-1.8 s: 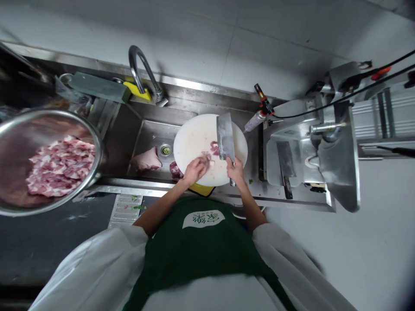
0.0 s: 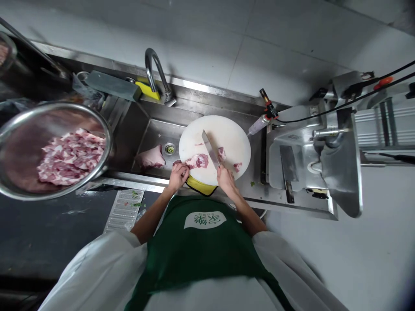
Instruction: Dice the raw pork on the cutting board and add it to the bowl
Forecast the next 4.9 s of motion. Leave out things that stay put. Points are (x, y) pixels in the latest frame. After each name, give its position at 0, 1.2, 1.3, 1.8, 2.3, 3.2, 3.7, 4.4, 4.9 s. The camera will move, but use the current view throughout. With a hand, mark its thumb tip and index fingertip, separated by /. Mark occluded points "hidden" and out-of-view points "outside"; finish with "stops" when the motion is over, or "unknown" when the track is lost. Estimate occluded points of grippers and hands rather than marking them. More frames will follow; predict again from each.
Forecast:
steel cleaver: (210, 149) (202, 152) (203, 154) (213, 136) (198, 155) (198, 151) (208, 135) (202, 167) (217, 163)
strip of raw pork: (197, 162) (199, 163) (199, 163) (193, 161) (193, 166) (194, 164) (190, 162) (188, 164) (195, 160)
left hand: (189, 170)/(190, 171) (202, 161)/(203, 161) (202, 161)/(203, 160) (182, 161)/(183, 162) (197, 164)/(198, 163) (197, 164)/(198, 164) (160, 162)/(164, 163) (187, 167)/(191, 165) (195, 160)/(194, 157)
right hand: (218, 168)/(217, 169) (212, 169)/(212, 171) (214, 170)/(213, 172) (220, 164)/(220, 166) (208, 172)/(208, 174) (207, 172)/(207, 173) (212, 168)/(213, 168) (213, 183)/(213, 186) (225, 181)/(225, 183)

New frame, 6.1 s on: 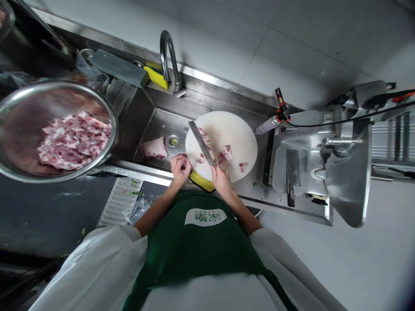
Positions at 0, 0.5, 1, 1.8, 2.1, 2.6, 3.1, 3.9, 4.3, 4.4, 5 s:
steel cleaver: (202, 143) (216, 171) (250, 170) (223, 157) (214, 164) (206, 166) (247, 169) (214, 172) (229, 161) (229, 159) (211, 163)
strip of raw pork: (200, 159) (200, 160) (215, 161) (201, 155) (198, 159) (197, 162) (201, 158) stops
left hand: (190, 160)/(190, 161) (202, 160)/(203, 159) (221, 148)/(220, 150) (197, 163)/(198, 161) (195, 162)/(195, 164) (195, 163)/(195, 164) (216, 154)/(219, 154) (207, 132)/(202, 127) (208, 160)/(206, 158) (201, 162)/(199, 161) (204, 159)/(205, 159)
right hand: (213, 169)/(214, 170) (228, 187)/(228, 192) (249, 190)/(245, 194) (232, 178)/(231, 181) (226, 181)/(225, 183) (217, 183)/(217, 186) (249, 192)/(246, 197) (227, 190)/(226, 195) (235, 179)/(234, 183) (237, 179)/(235, 183) (222, 182)/(221, 184)

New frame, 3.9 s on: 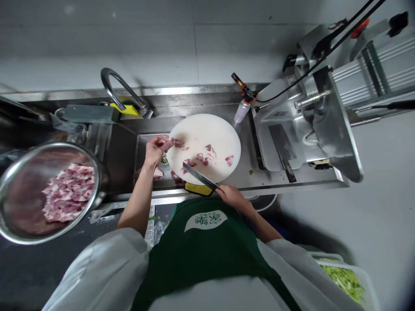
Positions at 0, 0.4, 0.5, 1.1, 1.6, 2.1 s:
steel cleaver: (199, 176) (212, 160) (209, 158) (195, 168) (238, 166) (241, 160)
left hand: (174, 142)/(170, 139) (190, 167)/(188, 166) (183, 171)/(182, 170) (189, 167)/(190, 166) (210, 149)/(208, 149) (210, 150)/(207, 152)
right hand: (217, 189)/(219, 194) (223, 175)/(224, 179) (222, 175)/(224, 179) (211, 183)/(211, 185) (246, 187)/(248, 195) (245, 182)/(247, 192)

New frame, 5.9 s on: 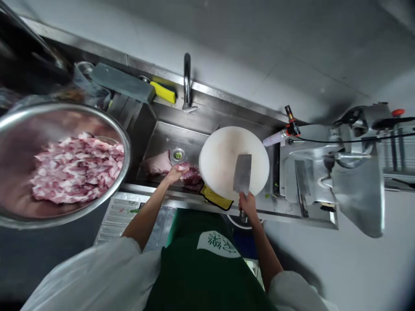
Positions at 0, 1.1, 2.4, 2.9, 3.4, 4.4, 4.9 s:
steel cleaver: hidden (231, 167) (228, 163) (250, 171) (255, 176) (255, 167) (241, 164)
fatty chunk of raw pork: (184, 168) (230, 179) (224, 180) (224, 180) (222, 174) stops
small lean piece of pork: hidden hidden (238, 175) (238, 175) (244, 173) (246, 180) (242, 178)
left hand: (194, 169)/(191, 168) (225, 176)/(223, 172) (222, 178)/(223, 176) (222, 167)/(223, 166) (242, 174)/(245, 175) (239, 179)/(238, 179) (241, 182)/(241, 183)

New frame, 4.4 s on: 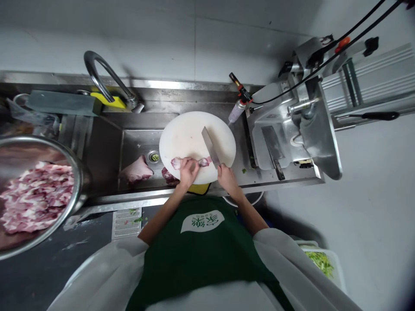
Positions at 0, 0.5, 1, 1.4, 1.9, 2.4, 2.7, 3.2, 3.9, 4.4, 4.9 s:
steel cleaver: (211, 147) (200, 148) (211, 158) (208, 162) (212, 156) (197, 158) (204, 165) (202, 163) (201, 166) (205, 172) (204, 149)
fatty chunk of raw pork: (176, 163) (176, 163) (182, 167) (189, 160) (198, 164) (194, 165) (195, 167) (195, 167) (194, 168) (194, 167) (191, 169)
small lean piece of pork: (204, 162) (204, 162) (212, 157) stops
left hand: (197, 163)/(197, 163) (204, 165)/(206, 167) (179, 170)/(180, 164) (188, 167)/(185, 161) (200, 166)/(194, 165) (193, 168)/(193, 168) (199, 166)/(200, 166) (198, 168)/(200, 166) (198, 168)/(200, 167) (197, 167)/(199, 167) (189, 173)/(195, 166)
right hand: (218, 167)/(218, 169) (210, 169)/(210, 170) (221, 179)/(221, 182) (218, 178)/(219, 181) (221, 174)/(220, 177) (209, 178)/(209, 178) (216, 180)/(217, 183) (211, 174)/(211, 178) (212, 180)/(212, 182) (214, 186)/(214, 188) (214, 164)/(215, 166)

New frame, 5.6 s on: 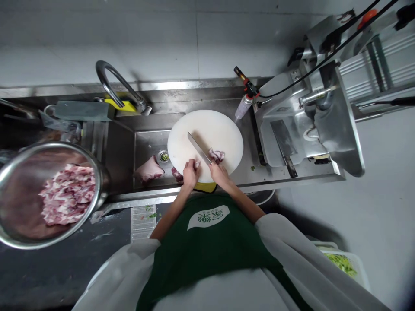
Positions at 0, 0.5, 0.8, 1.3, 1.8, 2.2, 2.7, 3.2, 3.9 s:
steel cleaver: (199, 149) (217, 159) (203, 139) (211, 153) (198, 129) (197, 152) (188, 152) (200, 163) (204, 157)
fatty chunk of raw pork: (196, 164) (196, 165) (196, 168) (184, 166) (196, 164) (195, 165) (191, 168) stops
left hand: (197, 168)/(196, 165) (198, 166)/(196, 169) (192, 169)/(189, 173) (189, 166)/(188, 166) (181, 166)/(182, 167) (199, 165)/(201, 164) (185, 168)/(186, 168) (196, 168)/(198, 168) (189, 170)/(188, 168)
right hand: (210, 167)/(210, 164) (227, 176)/(228, 177) (214, 166)/(216, 163) (220, 169)/(221, 170) (210, 158)/(211, 155) (208, 168)/(209, 168) (201, 168)/(202, 166) (213, 178)/(214, 178) (217, 174)/(219, 175)

